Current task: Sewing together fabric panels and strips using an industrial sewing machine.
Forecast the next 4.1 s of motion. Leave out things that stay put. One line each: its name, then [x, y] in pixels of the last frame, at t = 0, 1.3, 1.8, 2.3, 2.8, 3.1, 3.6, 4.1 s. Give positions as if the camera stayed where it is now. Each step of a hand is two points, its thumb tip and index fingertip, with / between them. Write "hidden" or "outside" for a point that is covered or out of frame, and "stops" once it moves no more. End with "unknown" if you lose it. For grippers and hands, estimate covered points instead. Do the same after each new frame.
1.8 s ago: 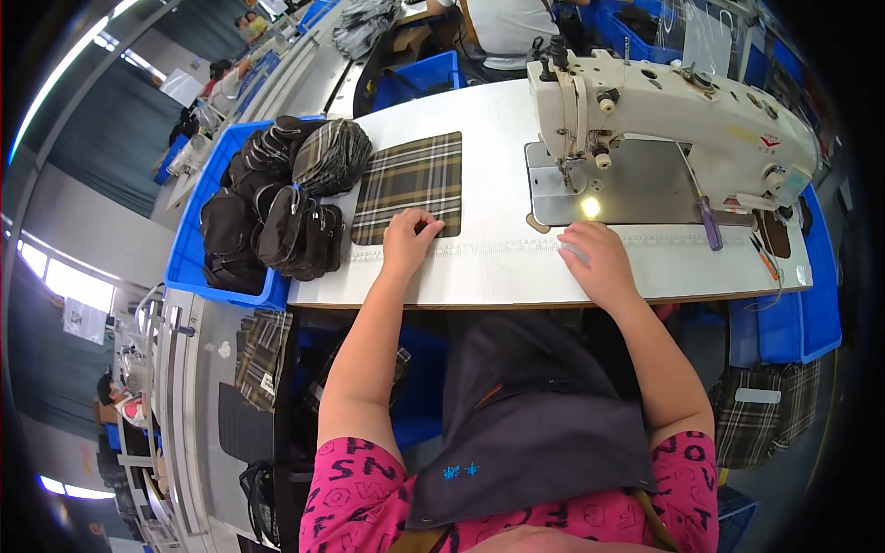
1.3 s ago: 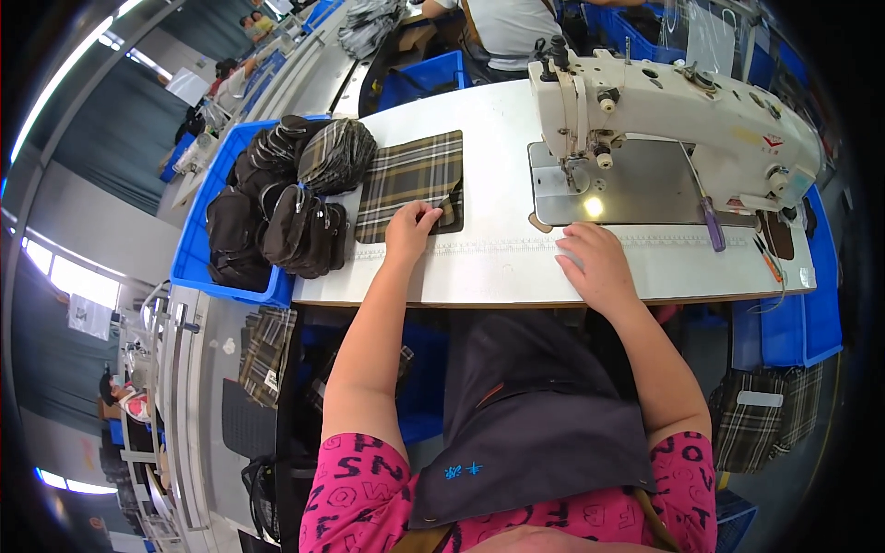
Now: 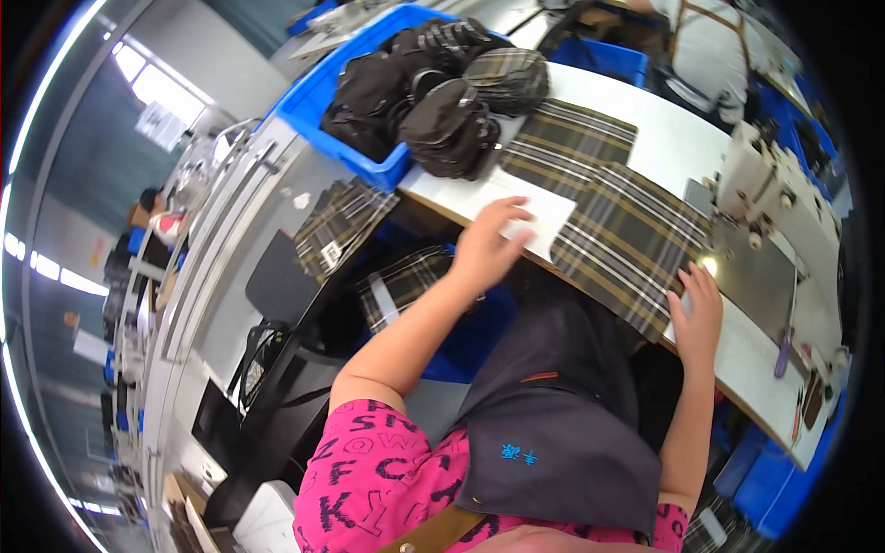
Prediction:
plaid panel with gray strip: [342, 228] [480, 229] [612, 260] [598, 275] [598, 280] [599, 279] [607, 286] [608, 284]
left hand: [525, 237]/[524, 220] [437, 144]/[463, 122] [681, 214]/[677, 208] [677, 224]/[671, 220] [674, 228]/[670, 222] [676, 228]/[672, 224] [683, 252]/[695, 245] [683, 251]/[698, 239]
right hand: [673, 296]/[684, 274] [657, 296]/[675, 268] [657, 320]/[673, 290] [652, 328]/[661, 306] [650, 333]/[662, 308] [650, 335]/[662, 309] [661, 336]/[672, 316] [668, 330]/[676, 312]

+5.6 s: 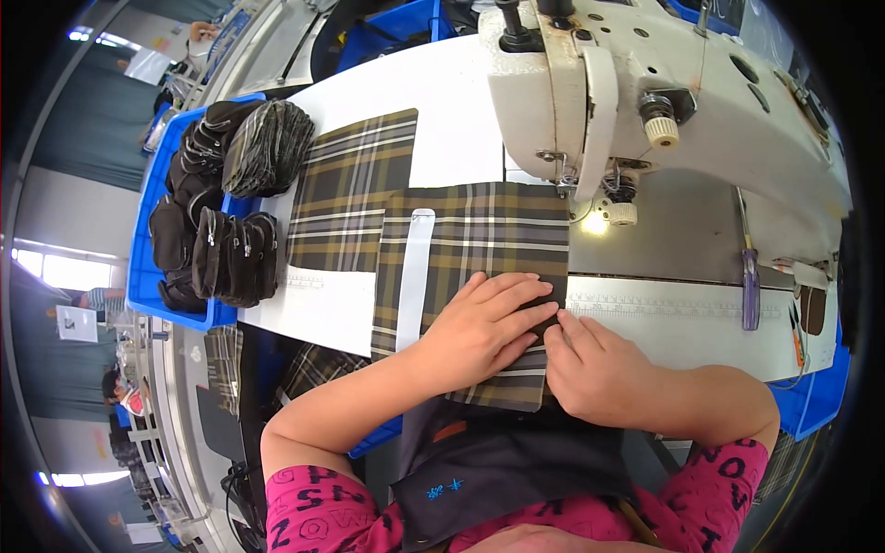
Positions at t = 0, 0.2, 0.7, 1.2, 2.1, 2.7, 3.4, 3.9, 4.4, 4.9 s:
plaid panel with gray strip: [473, 288] [470, 276] [472, 240] [467, 202] [477, 194] [471, 194] [468, 159] [459, 135] [450, 137] [451, 137]
left hand: [526, 340]/[552, 306] [526, 323]/[551, 291] [533, 276]/[553, 244] [538, 230]/[550, 202] [529, 293]/[549, 276] [537, 278]/[559, 243] [541, 236]/[539, 209] [538, 196]/[539, 167] [541, 193]/[543, 173] [544, 188]/[545, 165]
right hand: [563, 377]/[561, 350] [563, 365]/[562, 339] [559, 343]/[564, 309] [556, 306]/[568, 269] [547, 343]/[553, 300] [585, 312]/[563, 284] [590, 277]/[568, 241] [596, 261]/[572, 224] [596, 252]/[571, 223] [598, 251]/[575, 224]

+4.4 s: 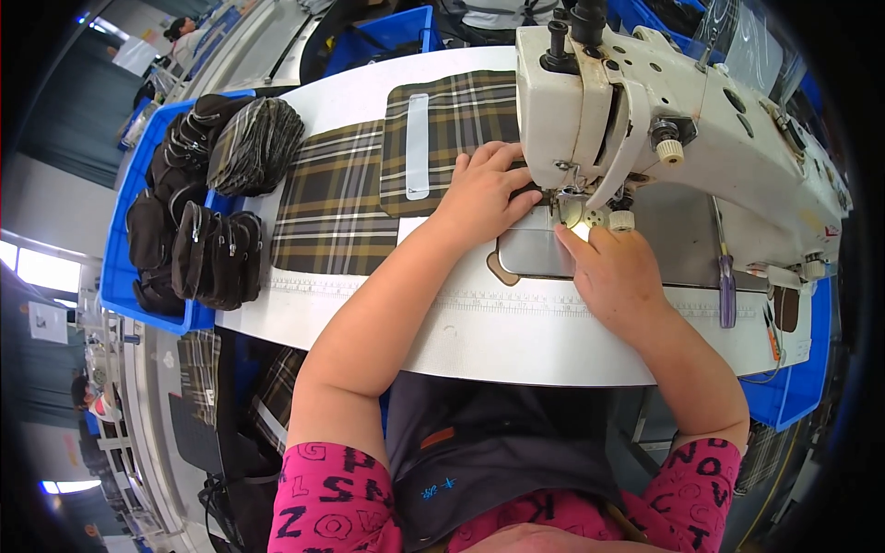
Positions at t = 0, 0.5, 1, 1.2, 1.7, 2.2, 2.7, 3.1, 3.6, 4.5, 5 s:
plaid panel with gray strip: [460, 142] [462, 142] [443, 182] [435, 190] [535, 377] [745, 438] [698, 442] [712, 490] stops
plain plaid fabric panel: [336, 198] [336, 198] [336, 198] [336, 198] [336, 198] [342, 185] [316, 188] [348, 178] [435, 297] [473, 270] [470, 270]
plaid panel with gray strip: hidden hidden hidden hidden hidden hidden hidden hidden [185, 437] [188, 401] [178, 386]
left hand: [533, 203]/[535, 184] [536, 198]/[537, 177] [522, 232]/[523, 187] [504, 250]/[501, 200] [484, 431]/[508, 402] [353, 213]/[351, 206] [343, 213]/[339, 214] [294, 164]/[306, 172] [478, 330]/[472, 320] [229, 344]/[219, 341] [162, 353]/[163, 350]
right hand: [586, 259]/[563, 232] [587, 258]/[567, 232] [528, 406]/[529, 384] [529, 408]/[528, 392] [560, 383]/[547, 369] [730, 462]/[731, 454] [704, 483]/[713, 493] [709, 403]/[725, 388] [524, 377]/[530, 348] [559, 330]/[560, 299] [557, 327]/[559, 296]

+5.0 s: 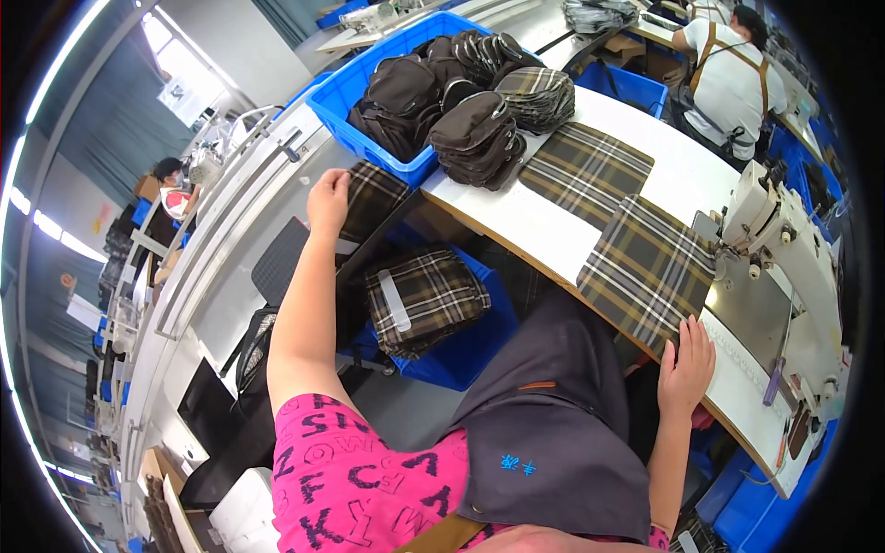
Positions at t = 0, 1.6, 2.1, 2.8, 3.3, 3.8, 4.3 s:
plain plaid fabric panel: [647, 272] [692, 281] [690, 282] hidden hidden hidden hidden
plaid panel with gray strip: [371, 200] [688, 259] [682, 260] [685, 269] stops
left hand: [346, 175]/[343, 175] [685, 210]/[681, 207] [675, 243]/[671, 235] [682, 259]/[673, 251] [684, 255]/[676, 249] [678, 270]/[690, 265] [688, 288]/[703, 272]
right hand: [674, 344]/[686, 323] [661, 336]/[670, 310] [651, 347]/[663, 326] [659, 352]/[663, 333] [649, 361]/[664, 338] [660, 355]/[666, 336] [663, 360]/[671, 339]

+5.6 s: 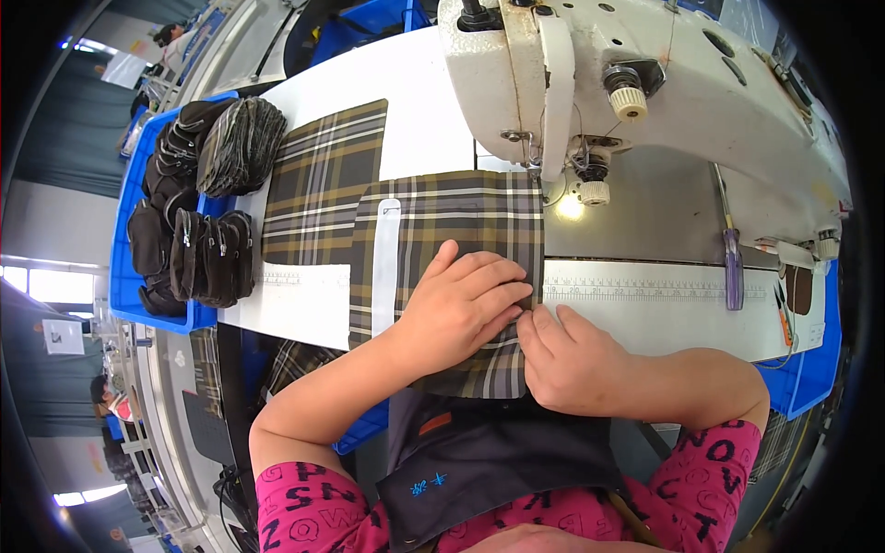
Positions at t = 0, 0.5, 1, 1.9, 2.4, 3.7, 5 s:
plaid panel with gray strip: [447, 276] [446, 276] [443, 241] [439, 178] [443, 163] [440, 149] [430, 121]
left hand: [510, 310]/[525, 288] [503, 316]/[531, 290] [502, 266]/[527, 246] [502, 185]/[516, 170] [521, 241]/[526, 212] [492, 244]/[524, 224] [485, 192]/[519, 182]
right hand: [542, 366]/[541, 334] [546, 366]/[546, 335] [531, 351]/[544, 326] [530, 293]/[547, 255] [532, 287]/[549, 249] [567, 258]/[549, 233] [558, 250]/[544, 212]

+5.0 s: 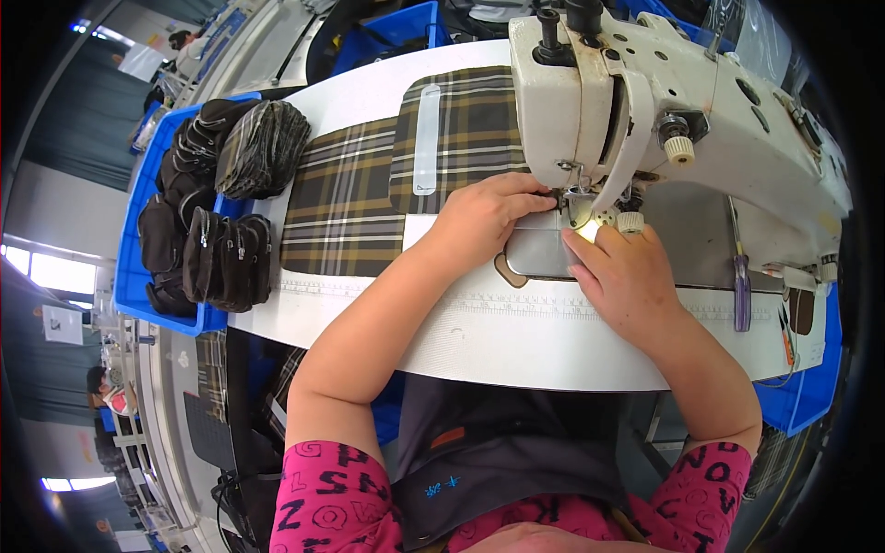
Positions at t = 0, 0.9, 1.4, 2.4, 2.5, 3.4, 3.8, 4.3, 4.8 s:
plaid panel with gray strip: [474, 141] [435, 198] [561, 384] [720, 461] [717, 461] [715, 527] hidden hidden hidden
plain plaid fabric panel: [342, 198] [342, 198] [342, 198] [361, 173] [365, 183] [459, 308] [473, 290] [464, 284] [455, 304]
plaid panel with gray strip: hidden hidden hidden hidden hidden [206, 396] [218, 370] [207, 375] [166, 469]
left hand: [513, 213]/[546, 205] [487, 246]/[501, 205] [480, 381]/[493, 356] [340, 193]/[346, 197] [313, 169]/[322, 174] [286, 326]/[271, 315] [241, 341]/[247, 341] [192, 367]/[196, 367] [142, 357]/[146, 343]
right hand: [580, 272]/[569, 236] [550, 341]/[543, 314] [592, 392]/[585, 376] [729, 496]/[731, 506] [740, 472]/[747, 473] [539, 321]/[540, 282] [556, 313]/[555, 275] [550, 307]/[549, 271] [531, 325]/[532, 286]

